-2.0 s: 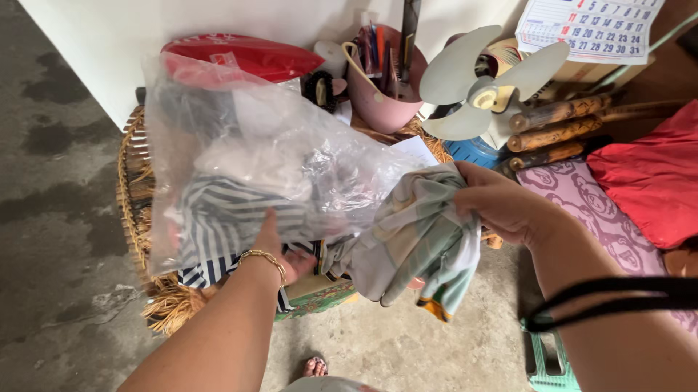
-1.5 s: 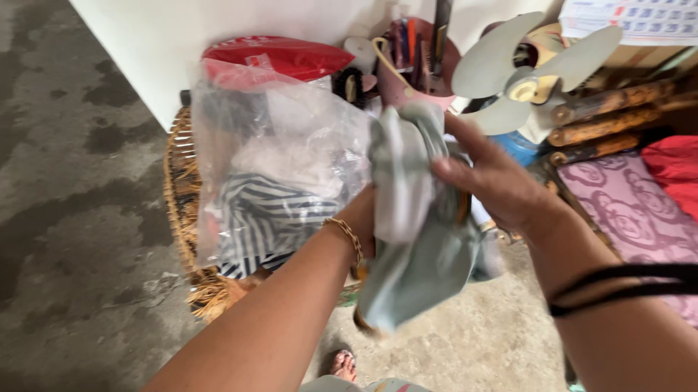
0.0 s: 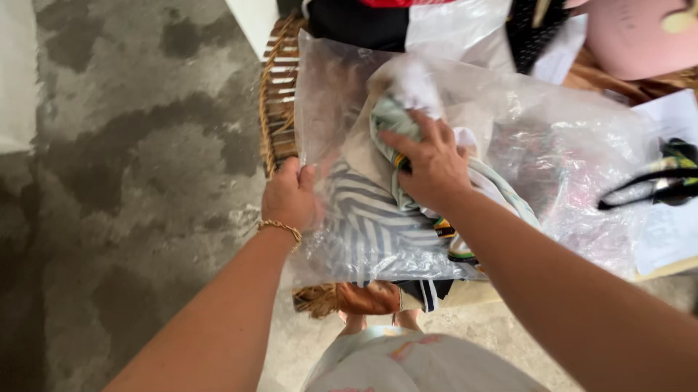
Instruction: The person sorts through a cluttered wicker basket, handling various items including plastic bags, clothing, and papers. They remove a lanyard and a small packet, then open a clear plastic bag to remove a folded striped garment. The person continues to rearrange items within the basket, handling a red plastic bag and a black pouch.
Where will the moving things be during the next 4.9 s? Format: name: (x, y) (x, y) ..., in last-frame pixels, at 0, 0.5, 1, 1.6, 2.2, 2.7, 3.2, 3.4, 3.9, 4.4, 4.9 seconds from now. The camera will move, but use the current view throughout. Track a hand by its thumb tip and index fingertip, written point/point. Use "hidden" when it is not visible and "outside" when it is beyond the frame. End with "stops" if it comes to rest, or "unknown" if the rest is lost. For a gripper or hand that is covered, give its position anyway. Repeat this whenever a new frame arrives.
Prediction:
pale green garment with yellow trim: (436, 163) (560, 160) (565, 174) (640, 220) stops
large clear plastic bag: (458, 169) (440, 174) (423, 180) (608, 161) hidden hidden outside outside outside (596, 306) (448, 216)
left hand: (312, 167)/(303, 174) (287, 165)/(280, 175) (281, 147)/(280, 158) (422, 40)/(468, 46) outside outside/(669, 220) outside outside (598, 156)/(555, 154) (317, 247)/(292, 261) (325, 239)/(308, 218)
right hand: (415, 170)/(395, 136) (545, 118)/(563, 77) (571, 193)/(561, 162) (566, 230)/(605, 189) unknown

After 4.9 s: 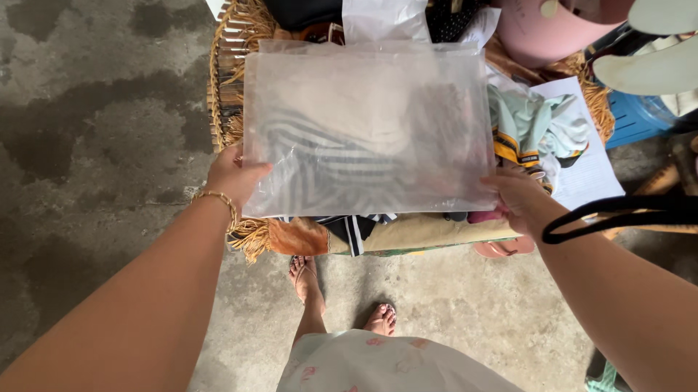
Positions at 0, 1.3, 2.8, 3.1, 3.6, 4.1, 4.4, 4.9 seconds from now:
large clear plastic bag: (368, 131) (397, 101) (369, 95) (362, 113) (374, 121) (391, 70) (420, 13) (365, 104)
left hand: (268, 169)/(254, 152) (316, 53)/(345, 75) (304, 136)/(293, 143) (299, 134)/(288, 145) (335, 133)/(305, 55) (377, 55)/(374, 49) (381, 8)/outside (320, 129)/(314, 115)
right hand: (482, 178)/(482, 175) (402, 148)/(423, 115) (459, 133)/(452, 136) (446, 125)/(438, 136) (431, 142)/(426, 132) (508, 42)/(484, 39) (455, 49)/(452, 32) (410, 135)/(406, 143)

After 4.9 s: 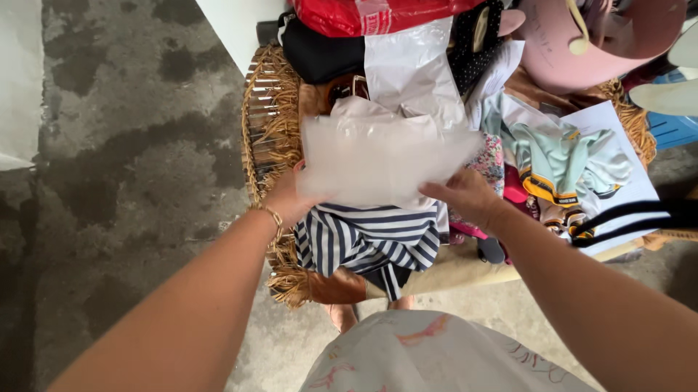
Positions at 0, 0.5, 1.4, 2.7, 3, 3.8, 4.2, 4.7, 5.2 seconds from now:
large clear plastic bag: (382, 160) (366, 166) (384, 182) (501, 59) outside (625, 1) (599, 33) (611, 39) (611, 39)
white zip pouch with clear front: (412, 71) (412, 71) (412, 71) (412, 71) (412, 71) (412, 71) (412, 71) (412, 71) (433, 54)
left hand: (337, 192)/(331, 173) (335, 196)/(290, 170) (351, 199)/(353, 181) (483, 45)/outside outside (584, 16)/outside (566, 9)/(551, 1) (393, 76)/(391, 88) (382, 118)/(377, 122)
right hand: (430, 189)/(427, 192) (409, 166)/(413, 164) (404, 224)/(411, 178) (556, 89)/(520, 65) outside (595, 23)/(603, 24) (571, 73)/(583, 64) (562, 25)/(588, 32) (445, 108)/(464, 96)

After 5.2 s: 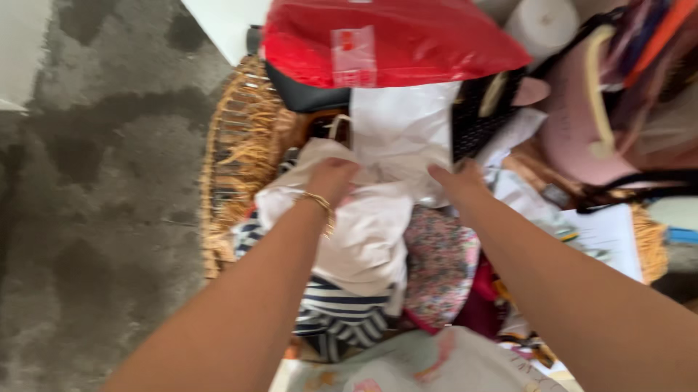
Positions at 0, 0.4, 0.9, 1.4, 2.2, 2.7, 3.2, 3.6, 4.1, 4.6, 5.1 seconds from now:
pale green garment with yellow trim: (529, 212) (529, 212) (529, 212) (529, 212) (529, 212) (529, 212) (449, 229) (503, 247) stops
white zip pouch with clear front: (401, 142) (434, 166) (387, 255) (369, 279) (397, 280) (411, 242) (418, 224) (472, 225) (446, 217) (432, 214) (429, 217)
white papers with binder clip: (605, 240) (605, 240) (605, 240) (605, 240) (605, 240) (605, 240) (605, 240) (605, 240) (605, 240) (624, 285) (636, 290)
left hand: (356, 166)/(353, 166) (327, 135)/(342, 164) (305, 185)/(322, 208) (320, 264)/(323, 263) (373, 219)/(362, 220) (398, 204)/(420, 194) (408, 163)/(424, 147) (471, 193)/(488, 175) (475, 215)/(486, 193) (464, 214)/(476, 191) (464, 221)/(475, 198)
right hand: (430, 170)/(459, 156) (432, 235)/(433, 223) (433, 320)/(412, 305) (370, 315)/(375, 300) (465, 278)/(455, 287) (489, 281)/(546, 245) (457, 213)/(458, 179) (497, 245)/(525, 231) (509, 276)/(550, 232) (571, 253)/(565, 237) (579, 264)/(584, 216)

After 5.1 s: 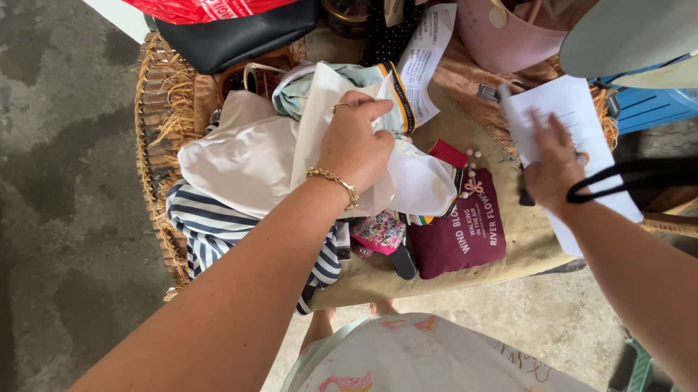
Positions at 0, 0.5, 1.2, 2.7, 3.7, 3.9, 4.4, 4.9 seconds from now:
white zip pouch with clear front: (338, 136) (376, 136) (413, 129) hidden hidden hidden hidden hidden
white papers with binder clip: (567, 158) (590, 217) stops
left hand: (381, 135)/(389, 109) (408, 140)/(417, 116) (427, 142)/(435, 117) (196, 94)/outside (82, 162)/(81, 140) (77, 199)/(77, 166) (98, 173)/(98, 148) (117, 99)/(127, 98)
right hand: (539, 169)/(534, 117) (492, 216)/(490, 184) (490, 195)/(508, 175) (206, 253)/(246, 157) (175, 172)/(212, 135) (146, 194)/(205, 198) (224, 198)/(261, 201) (586, 64)/(537, 49)

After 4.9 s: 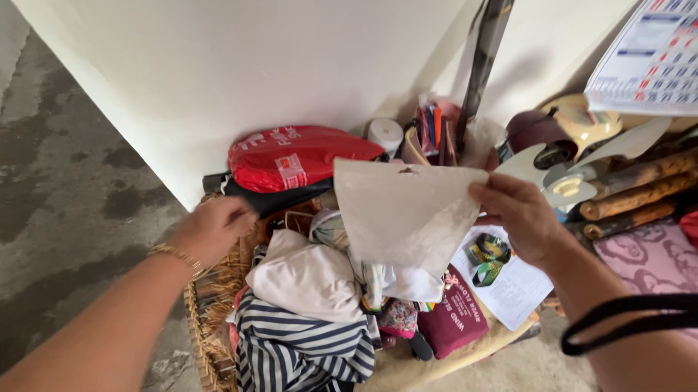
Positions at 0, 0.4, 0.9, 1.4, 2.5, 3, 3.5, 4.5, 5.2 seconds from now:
white zip pouch with clear front: (404, 218) (496, 139) (526, 64) (445, 114) stops
printed worksheet slip: (407, 191) (407, 191) (407, 191) (407, 191) (368, 138) (326, 140) (323, 109) (346, 70) (340, 101)
left hand: (261, 215)/(257, 216) (395, 169)/(394, 165) (410, 139)/(401, 142) (367, 207)/(361, 211) (323, 170)/(313, 143) (279, 123)/(285, 105) (257, 108)/(258, 60) (318, 82)/(341, 94) (262, 77)/(304, 77)
right hand: (479, 190)/(463, 187) (524, 127)/(479, 126) (494, 121)/(494, 120) (413, 209)/(421, 191) (385, 168)/(380, 150) (398, 121)/(385, 142) (423, 134)/(393, 108) (331, 168)/(318, 136) (433, 86)/(425, 77)

